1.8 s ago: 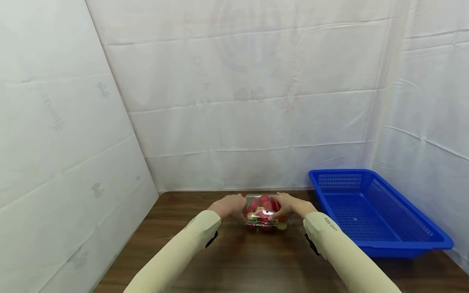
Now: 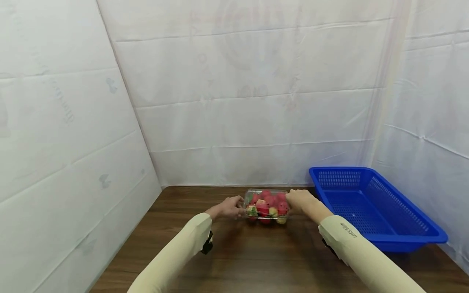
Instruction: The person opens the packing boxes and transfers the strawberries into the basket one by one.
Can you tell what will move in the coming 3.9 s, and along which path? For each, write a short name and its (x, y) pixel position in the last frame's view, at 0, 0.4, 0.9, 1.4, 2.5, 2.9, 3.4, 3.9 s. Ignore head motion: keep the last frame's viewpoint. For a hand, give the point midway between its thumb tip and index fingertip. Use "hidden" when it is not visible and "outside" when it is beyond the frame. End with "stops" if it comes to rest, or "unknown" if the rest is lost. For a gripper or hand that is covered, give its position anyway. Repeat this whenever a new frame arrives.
left hand: (239, 208) (240, 208) (242, 210) (242, 210) (239, 191) (242, 193) stops
right hand: (284, 215) (284, 217) (282, 214) (283, 211) (275, 180) (256, 192) (254, 211) (258, 203)

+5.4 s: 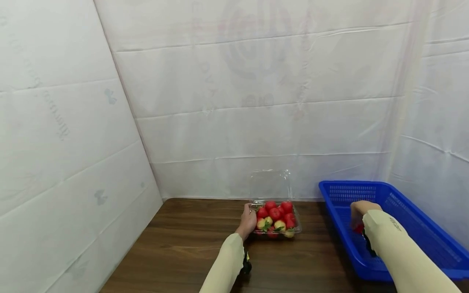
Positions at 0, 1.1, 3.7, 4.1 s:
red strawberry: (358, 229) (356, 245) stops
red strawberry: (275, 213) (275, 213) (363, 224) (363, 234)
right hand: (351, 227) (292, 185) (360, 225) (354, 231)

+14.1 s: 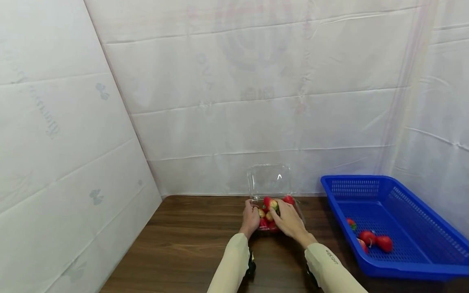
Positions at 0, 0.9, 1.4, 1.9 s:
red and yellow strawberry: (270, 204) (293, 157) hidden hidden
right hand: (266, 206) (287, 159) unknown

